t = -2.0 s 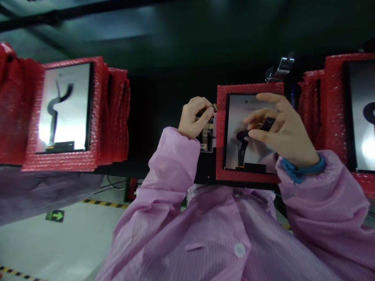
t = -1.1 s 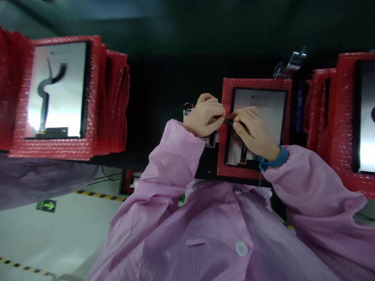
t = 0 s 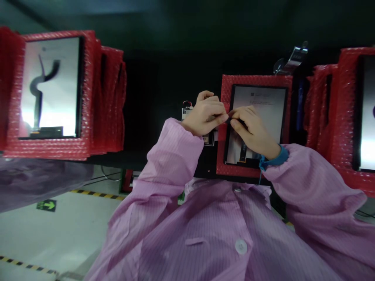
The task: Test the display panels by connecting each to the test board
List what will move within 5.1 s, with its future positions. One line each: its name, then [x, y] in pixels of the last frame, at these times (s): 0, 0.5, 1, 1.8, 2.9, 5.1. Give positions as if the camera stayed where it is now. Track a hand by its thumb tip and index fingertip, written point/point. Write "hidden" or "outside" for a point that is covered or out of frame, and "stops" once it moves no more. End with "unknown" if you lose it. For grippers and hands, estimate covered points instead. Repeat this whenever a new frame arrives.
black-framed display panel: [256, 126] [256, 126] [256, 126] [256, 126] [257, 126] [231, 103]
orange test board ribbon cable: hidden hidden [238, 98] [252, 95] [252, 95] hidden
left hand: [231, 115]/[219, 122] [229, 118]/[220, 123] [202, 96]/[211, 93] [212, 142]/[215, 131] [222, 139]/[229, 137] unknown
right hand: [231, 120]/[232, 126] [230, 122]/[233, 128] [247, 115]/[238, 112] [277, 104]/[268, 103] [289, 183]/[305, 139] [216, 174]/[241, 141]

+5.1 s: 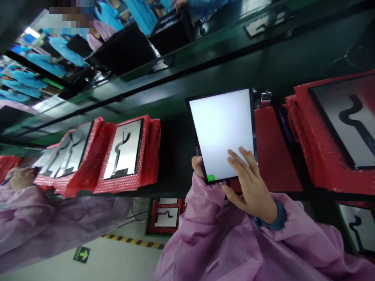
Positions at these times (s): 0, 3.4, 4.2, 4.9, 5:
black-framed display panel: [223, 136] [228, 136] [247, 149] stops
right hand: [224, 186]/[229, 156] [250, 132]/[249, 117] [256, 137]/[237, 127] [261, 147]/[237, 129] [262, 148]/[239, 128]

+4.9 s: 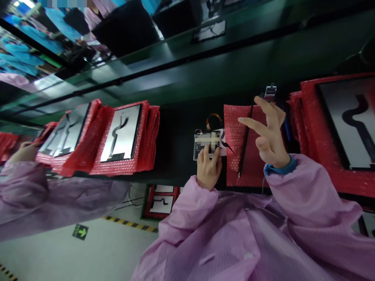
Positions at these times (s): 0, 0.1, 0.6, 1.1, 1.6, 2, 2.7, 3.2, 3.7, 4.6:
black-framed display panel: [246, 143] [246, 143] [273, 142] [252, 139] [247, 136] stops
black curved flex cable: [227, 146] [227, 146] [227, 146] [227, 146] [239, 141] [239, 142] [240, 140] stops
orange test board ribbon cable: [214, 116] [214, 116] [214, 116] [214, 116] hidden hidden [220, 138] [221, 138] [211, 121] [209, 116]
left hand: [218, 158]/[219, 149] [218, 158]/[219, 148] [231, 170]/[231, 159] [225, 167]/[229, 156] [223, 124]/[223, 125] [223, 134]/[223, 138] [224, 135]/[224, 138] [224, 135]/[224, 139] [210, 120]/[212, 125] [236, 166]/[238, 162]
right hand: [258, 140]/[237, 121] [259, 141]/[238, 120] [296, 150]/[295, 129] [270, 147]/[269, 131] [229, 133]/[228, 135] [230, 138]/[229, 139] [227, 137]/[227, 140] [226, 137]/[227, 140] [250, 124]/[247, 121] [245, 168]/[246, 168]

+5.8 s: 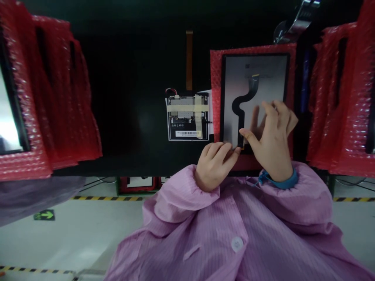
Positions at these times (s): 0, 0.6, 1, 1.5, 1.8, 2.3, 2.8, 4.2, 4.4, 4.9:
black curved flex cable: [237, 105] [237, 104] [238, 105] [279, 98] [279, 102] [263, 104] [271, 126] [271, 122] [269, 118] [250, 109]
right hand: [241, 129]/[260, 102] [243, 121]/[259, 99] [233, 125]/[257, 99] [270, 120]/[290, 99] [280, 126]/[287, 112] [243, 129]/[243, 126] [241, 134]/[242, 132] [241, 133]/[242, 132] [241, 134]/[242, 131] [243, 143]/[234, 130]

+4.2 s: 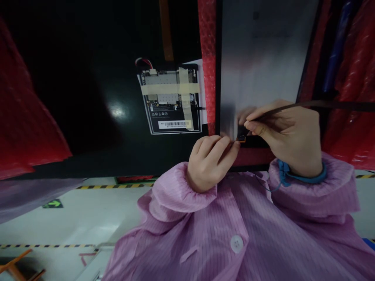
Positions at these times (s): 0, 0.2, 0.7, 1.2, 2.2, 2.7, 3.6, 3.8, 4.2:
black curved flex cable: [287, 107] [285, 101] [257, 88] [252, 80] [246, 82] [238, 80] [243, 82] [239, 82] [239, 83]
left hand: [231, 146]/[238, 145] [231, 144]/[238, 145] [231, 146]/[238, 144] [231, 146]/[238, 145] [231, 145]/[238, 144] [231, 145]/[240, 141] [230, 156]/[239, 144] stops
right hand: [244, 122]/[245, 120] [243, 124]/[245, 120] [244, 135]/[234, 118] [242, 134]/[236, 114] [244, 134]/[236, 117] [254, 129]/[248, 100] [257, 140]/[237, 126] [257, 139]/[238, 126] [254, 141]/[234, 129]

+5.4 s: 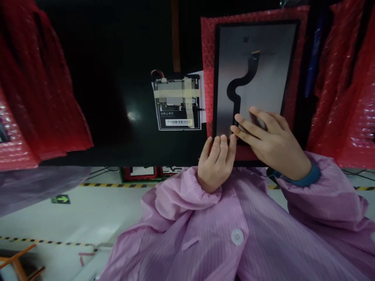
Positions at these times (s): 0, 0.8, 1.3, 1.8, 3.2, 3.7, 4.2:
orange test board ribbon cable: [176, 36] [176, 36] [173, 13] [175, 31] [213, 83] [213, 87] [210, 86]
left hand: [228, 150]/[235, 136] [229, 150]/[236, 136] [190, 62]/[187, 54] [179, 45]/outside [218, 77]/[212, 92] [219, 82]/[213, 96] [220, 87]/[210, 99]
right hand: [247, 138]/[228, 130] [248, 126]/[237, 106] [246, 72]/[254, 27] [247, 56]/[221, 73] [228, 81]/[233, 97] [226, 84]/[230, 97] [226, 84]/[228, 98]

